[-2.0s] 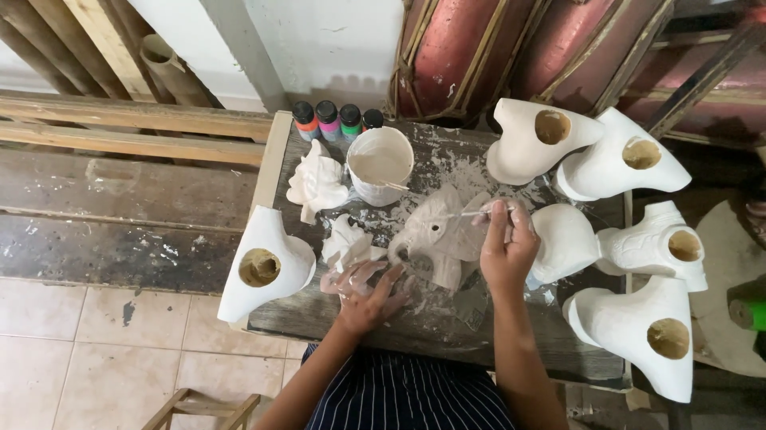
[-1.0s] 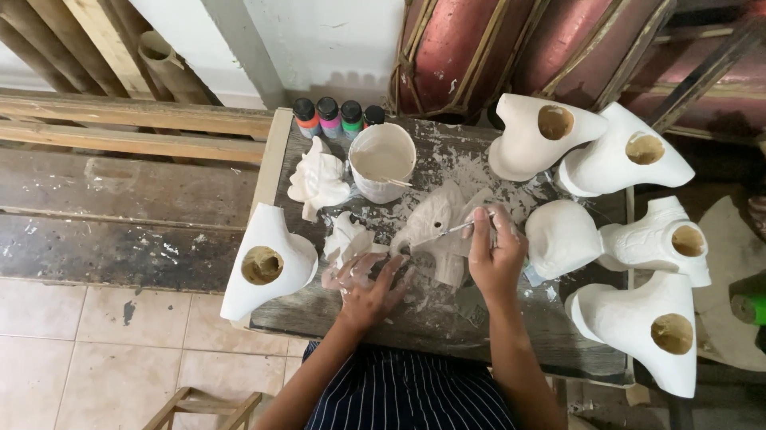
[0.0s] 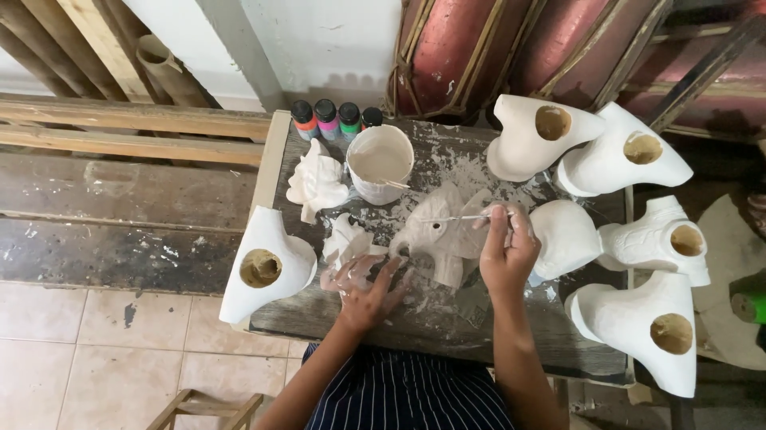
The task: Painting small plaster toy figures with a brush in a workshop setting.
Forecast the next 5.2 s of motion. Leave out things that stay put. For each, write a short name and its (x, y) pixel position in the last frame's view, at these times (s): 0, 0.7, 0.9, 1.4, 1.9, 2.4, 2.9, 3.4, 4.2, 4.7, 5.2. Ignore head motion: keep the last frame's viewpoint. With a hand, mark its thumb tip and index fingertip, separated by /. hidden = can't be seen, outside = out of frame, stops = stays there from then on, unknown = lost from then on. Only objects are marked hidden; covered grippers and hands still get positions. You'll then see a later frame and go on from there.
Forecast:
thin plaster-coated paintbrush: (464, 217) (485, 204) (481, 206) (482, 202) (497, 205) (499, 210) (504, 216) (502, 229) (498, 231) (496, 232) (498, 221)
right hand: (500, 207)/(481, 223) (513, 191)/(495, 203) (515, 186)/(498, 199) (522, 179)/(504, 191) (545, 194)/(523, 204) (544, 197)/(522, 207) (556, 199)/(532, 211) (554, 215)/(530, 226) (547, 224)/(523, 235) (544, 223)/(521, 231) (541, 216)/(519, 226)

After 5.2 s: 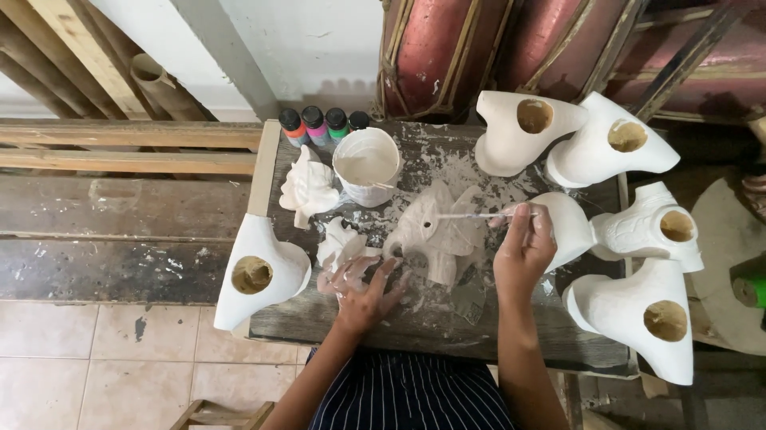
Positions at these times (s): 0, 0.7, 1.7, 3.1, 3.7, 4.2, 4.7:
thin plaster-coated paintbrush: (481, 215) (476, 209) (379, 156) (511, 235) (509, 247) (512, 238) (523, 238)
right hand: (523, 208)/(502, 219) (516, 202)/(496, 213) (379, 160)/(382, 157) (568, 234)/(539, 247) (566, 237)/(539, 245) (568, 236)/(543, 241) (579, 238)/(550, 249)

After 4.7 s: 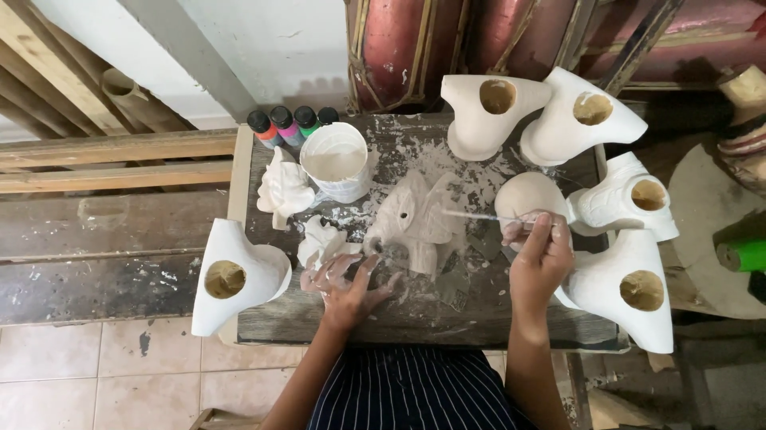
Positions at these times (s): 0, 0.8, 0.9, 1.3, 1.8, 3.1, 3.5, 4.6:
thin plaster-coated paintbrush: (491, 217) (502, 227) (497, 205) (479, 217) (472, 217) (462, 218) (465, 242) (477, 245)
right hand: (544, 212)/(518, 227) (551, 213)/(526, 226) (543, 207)/(519, 217) (536, 198)/(510, 210) (526, 196)/(503, 203) (514, 202)/(491, 212) (511, 219)/(489, 235) (531, 234)/(507, 246)

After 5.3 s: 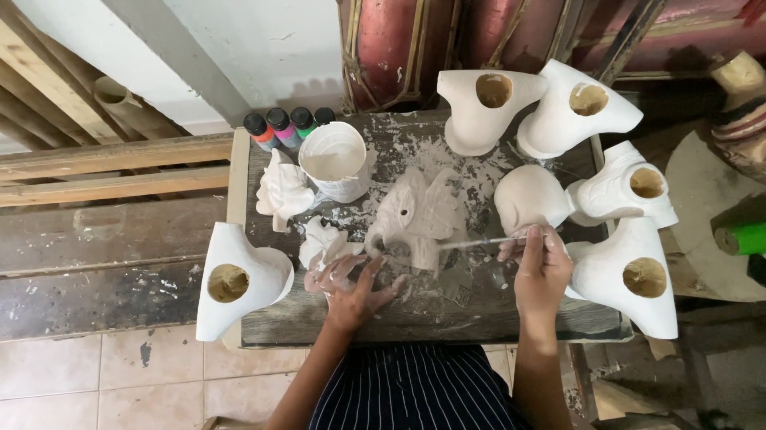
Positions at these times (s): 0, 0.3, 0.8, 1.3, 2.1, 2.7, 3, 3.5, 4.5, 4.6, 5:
thin plaster-coated paintbrush: (483, 242) (484, 243) (477, 250) (465, 236) (457, 236) (461, 231) (466, 252) (479, 242) (475, 245) (474, 253) (473, 244)
right hand: (538, 226)/(514, 241) (538, 227)/(514, 243) (529, 226)/(505, 240) (509, 223)/(487, 238) (487, 221)/(468, 237) (501, 219)/(479, 236) (515, 222)/(492, 239) (528, 226)/(503, 240) (526, 233)/(502, 244) (525, 232)/(502, 246) (520, 230)/(496, 247)

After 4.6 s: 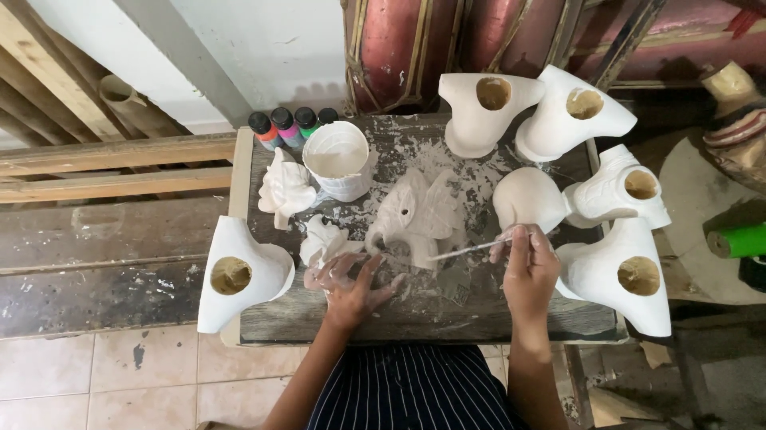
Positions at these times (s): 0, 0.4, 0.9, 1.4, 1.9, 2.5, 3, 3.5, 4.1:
thin plaster-coated paintbrush: (474, 248) (473, 239) (455, 234) (477, 219) (485, 219) (495, 221) (504, 206) (503, 193) (493, 179)
right hand: (524, 228)/(501, 242) (519, 225)/(495, 242) (480, 218)/(463, 235) (525, 204)/(502, 213) (536, 200)/(512, 216) (547, 200)/(520, 218) (553, 193)/(528, 208) (552, 185)/(528, 195) (531, 168)/(513, 182)

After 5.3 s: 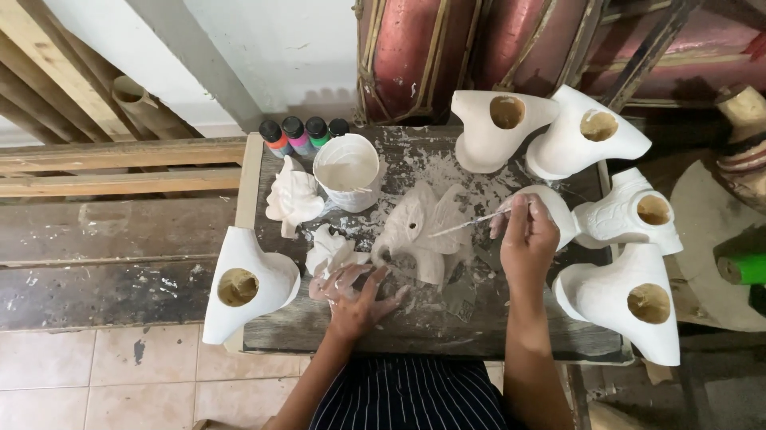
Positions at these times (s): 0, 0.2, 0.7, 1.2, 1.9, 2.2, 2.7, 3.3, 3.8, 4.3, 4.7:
thin plaster-coated paintbrush: (474, 221) (476, 213) (475, 207) (471, 207) (464, 211) (443, 175) (437, 176) (429, 185) (429, 182) (429, 168) (418, 184)
left hand: (406, 292)/(388, 275) (402, 289)/(384, 270) (405, 293)/(388, 276) (400, 290)/(384, 271) (402, 290)/(385, 270) (403, 292)/(385, 277) (386, 264)/(402, 278) (398, 278)/(365, 265) (386, 264)/(394, 273) (388, 271)/(397, 275) (391, 280)/(399, 277)
right hand: (523, 195)/(502, 211) (522, 194)/(501, 207) (519, 188)/(497, 204) (514, 185)/(493, 200) (508, 178)/(486, 196) (486, 148)/(466, 165) (463, 159)/(454, 171) (462, 157)/(452, 177) (466, 152)/(455, 169) (451, 149)/(442, 167) (439, 156)/(431, 174)

